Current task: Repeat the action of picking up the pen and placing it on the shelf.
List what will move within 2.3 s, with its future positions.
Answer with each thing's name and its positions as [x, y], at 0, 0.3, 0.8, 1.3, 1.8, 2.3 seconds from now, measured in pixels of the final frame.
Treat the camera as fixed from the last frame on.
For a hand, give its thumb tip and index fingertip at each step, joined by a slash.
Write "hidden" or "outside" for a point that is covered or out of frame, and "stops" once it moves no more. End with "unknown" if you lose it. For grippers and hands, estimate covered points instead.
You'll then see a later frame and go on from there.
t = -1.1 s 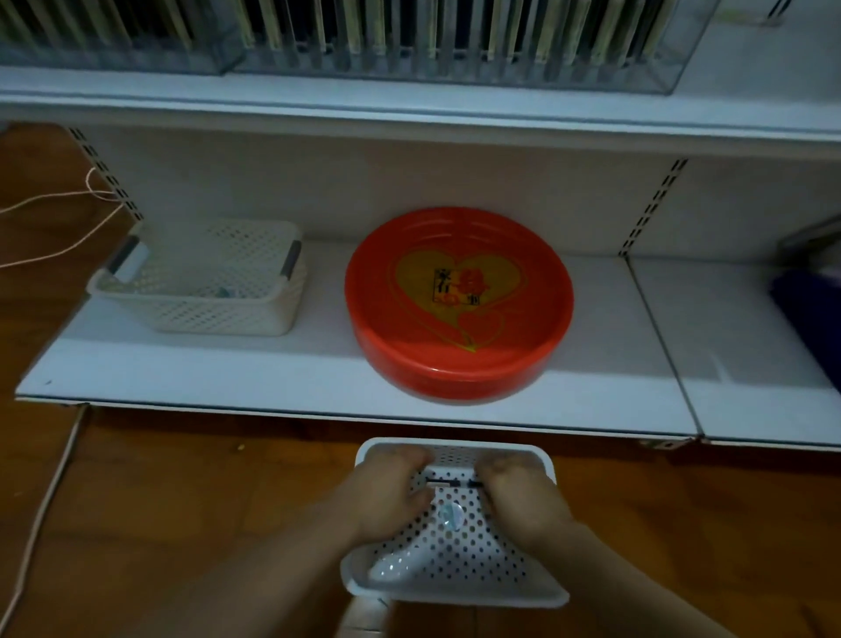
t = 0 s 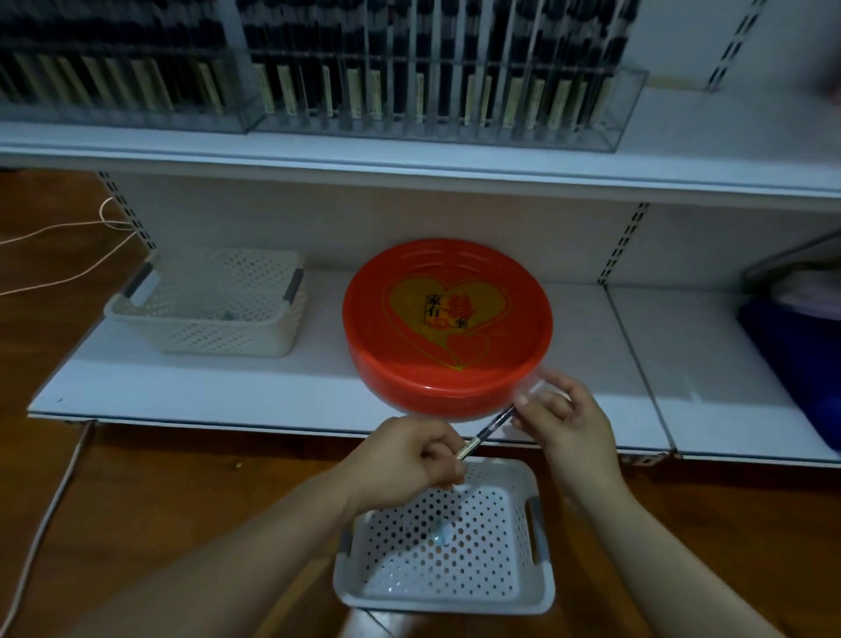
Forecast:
black pen with clear cap: [499, 421] [544, 351] [609, 217] outside [643, 5] [636, 20]
left hand: [463, 462]/[463, 455] [526, 422]/[512, 412] [588, 304]/[574, 293] [583, 141]/[565, 60] [561, 115]/[562, 49] [559, 119]/[562, 67]
right hand: [518, 395]/[536, 370] [563, 316]/[579, 279] [646, 167]/[689, 67] outside outside outside

